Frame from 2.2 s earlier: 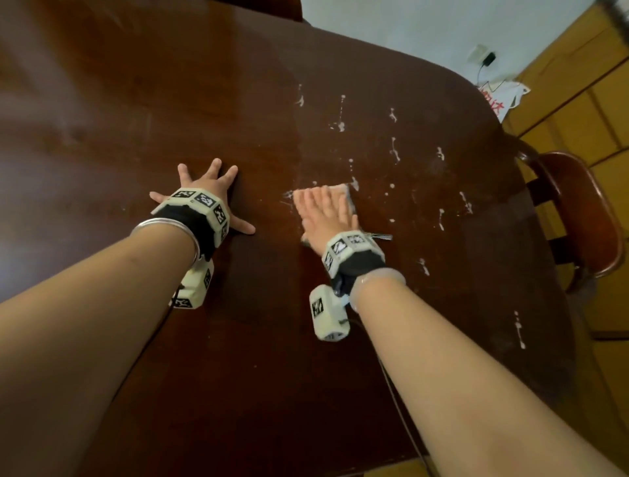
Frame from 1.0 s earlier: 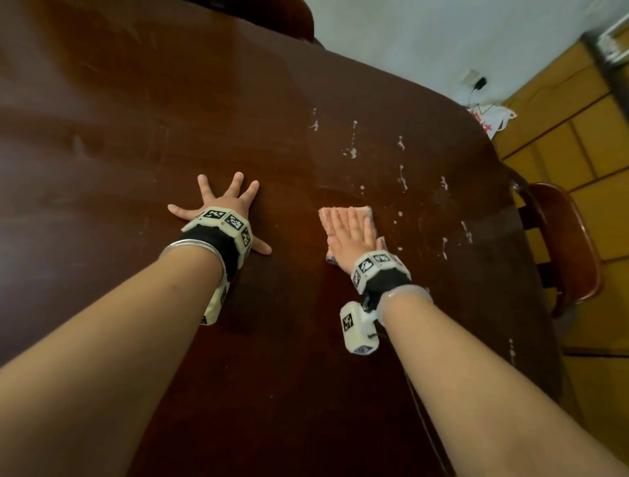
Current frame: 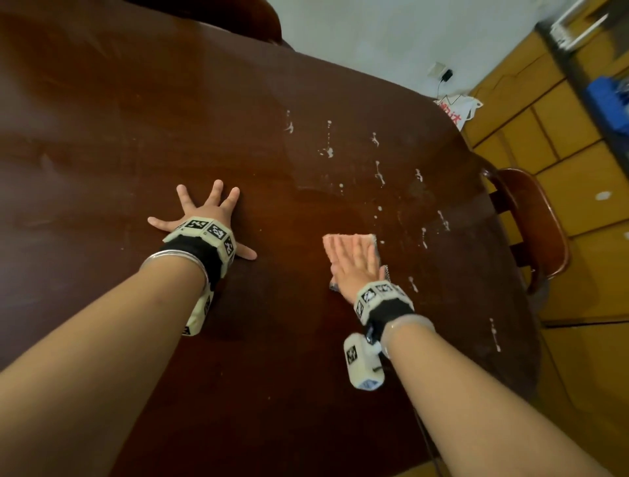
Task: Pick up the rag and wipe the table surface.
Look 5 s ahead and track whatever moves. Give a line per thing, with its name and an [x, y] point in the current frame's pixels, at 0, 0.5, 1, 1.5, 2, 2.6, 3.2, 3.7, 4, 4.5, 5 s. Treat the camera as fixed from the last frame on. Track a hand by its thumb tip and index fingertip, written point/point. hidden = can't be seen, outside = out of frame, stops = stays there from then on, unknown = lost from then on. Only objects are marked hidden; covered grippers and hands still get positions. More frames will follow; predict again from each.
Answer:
pink rag with grey edge: [354, 259] [360, 226] [347, 189] [344, 183] [333, 177] [311, 134] [293, 147] [297, 156] [340, 135] [332, 124] [326, 123]
left hand: [258, 267]/[240, 192] [261, 243]/[243, 187] [281, 217]/[256, 154] [282, 217]/[259, 155] [281, 215]/[258, 155] [281, 186]/[257, 127] [279, 186]/[256, 127] [279, 182]/[257, 128] [273, 166]/[250, 114] [274, 157]/[249, 101] [274, 157]/[249, 102]
right hand: [334, 262]/[336, 235] [348, 230]/[353, 204] [337, 194]/[331, 172] [333, 189]/[325, 164] [318, 178]/[310, 158] [294, 153]/[285, 121] [285, 160]/[270, 135] [288, 168]/[275, 143] [333, 139]/[325, 115] [325, 127]/[316, 103] [314, 124]/[304, 107]

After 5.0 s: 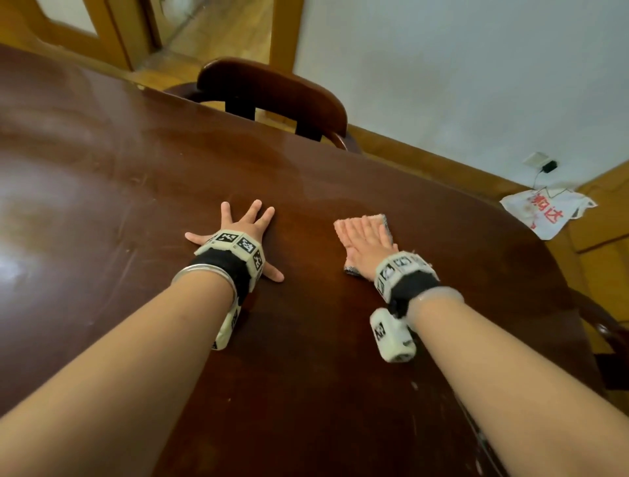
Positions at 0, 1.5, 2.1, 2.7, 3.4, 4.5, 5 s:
pink rag with grey edge: [367, 243] [347, 184] [398, 230] [427, 241] [413, 303] [458, 361] [451, 394]
left hand: [281, 289]/[275, 212] [276, 232]/[262, 167] [327, 273]/[320, 205] [341, 284]/[333, 211] [356, 359]/[352, 271] [358, 390]/[358, 293] [350, 464]/[359, 351]
right hand: [351, 243]/[345, 218] [333, 190]/[326, 172] [383, 230]/[379, 208] [415, 241]/[412, 216] [403, 307]/[397, 277] [434, 361]/[436, 326] [424, 395]/[428, 356]

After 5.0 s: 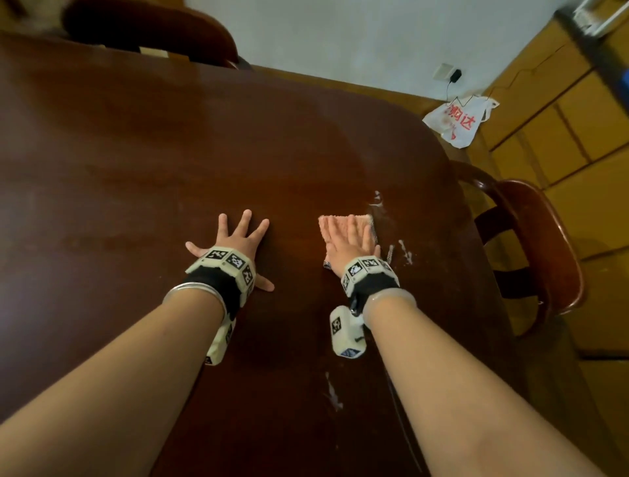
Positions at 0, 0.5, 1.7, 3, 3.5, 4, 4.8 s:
pink rag with grey edge: [348, 240] [335, 263] [377, 288] [348, 392] [358, 433] [375, 450] [329, 396]
left hand: [271, 298]/[269, 226] [269, 343]/[269, 260] [271, 360]/[266, 273] [287, 446]/[281, 342] outside/[268, 378] outside/[264, 400] outside/[258, 410]
right hand: [328, 245]/[328, 218] [316, 273]/[313, 239] [361, 294]/[356, 265] [331, 407]/[315, 366] [345, 447]/[335, 405] [359, 463]/[347, 418] [306, 409]/[299, 367]

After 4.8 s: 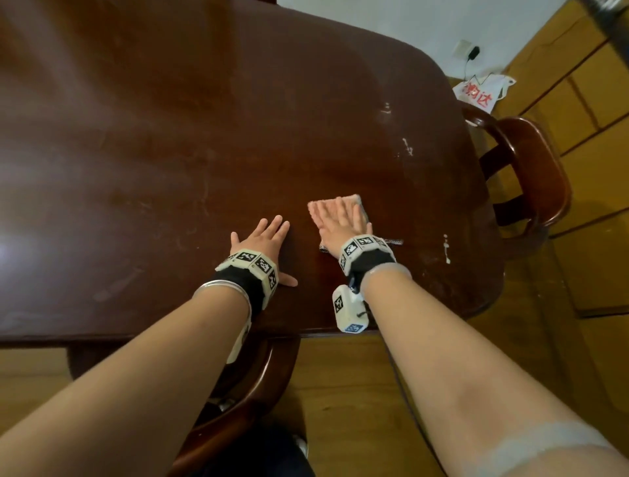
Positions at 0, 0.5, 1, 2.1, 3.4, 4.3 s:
pink rag with grey edge: [338, 221] [343, 263] [371, 285] [455, 296] [444, 275] [423, 254]
left hand: [294, 288]/[285, 223] [295, 300]/[280, 234] [328, 327]/[309, 257] [400, 305]/[371, 241] [407, 294]/[379, 227] [398, 275]/[382, 213]
right hand: [321, 227]/[317, 201] [327, 274]/[318, 245] [356, 299]/[348, 266] [441, 304]/[434, 276] [432, 288]/[433, 252] [412, 262]/[407, 233]

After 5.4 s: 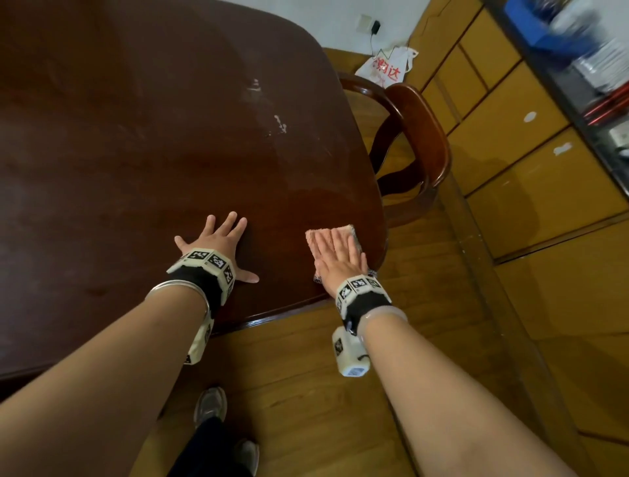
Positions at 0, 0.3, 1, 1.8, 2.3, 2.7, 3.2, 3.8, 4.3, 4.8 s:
pink rag with grey edge: [335, 253] [302, 257] [325, 189] [335, 147] [303, 118] [294, 119] [296, 128] [270, 155] [273, 142] [273, 151]
left hand: [258, 285]/[244, 220] [257, 285]/[245, 221] [249, 223]/[236, 168] [261, 158]/[236, 116] [256, 145]/[231, 103] [257, 143]/[229, 102] [252, 165]/[223, 120] [248, 176]/[224, 129] [250, 166]/[231, 123] [236, 150]/[225, 113]
right hand: [316, 257]/[317, 229] [295, 267]/[283, 239] [302, 193]/[311, 170] [322, 151]/[323, 131] [297, 125]/[287, 106] [285, 125]/[275, 107] [279, 136]/[275, 117] [258, 168]/[250, 143] [261, 150]/[253, 128] [265, 159]/[252, 140]

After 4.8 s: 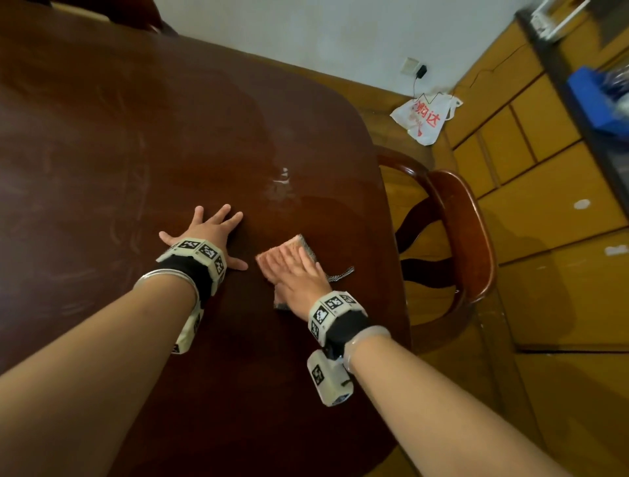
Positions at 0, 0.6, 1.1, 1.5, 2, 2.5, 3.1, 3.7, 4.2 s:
pink rag with grey edge: [291, 270] [311, 297] [342, 240] [328, 199] [307, 171] [315, 172] [284, 143] [273, 140] [269, 144]
left hand: [247, 274]/[242, 217] [243, 294]/[233, 237] [255, 253]/[238, 198] [254, 211]/[231, 159] [250, 201]/[227, 146] [249, 200]/[226, 146] [252, 182]/[229, 133] [257, 179]/[232, 127] [250, 186]/[228, 135]
right hand: [280, 281]/[269, 252] [297, 309]/[291, 277] [327, 251]/[327, 218] [319, 205]/[317, 177] [292, 175]/[292, 154] [296, 175]/[301, 154] [266, 152]/[266, 128] [257, 150]/[252, 126] [253, 157]/[246, 133]

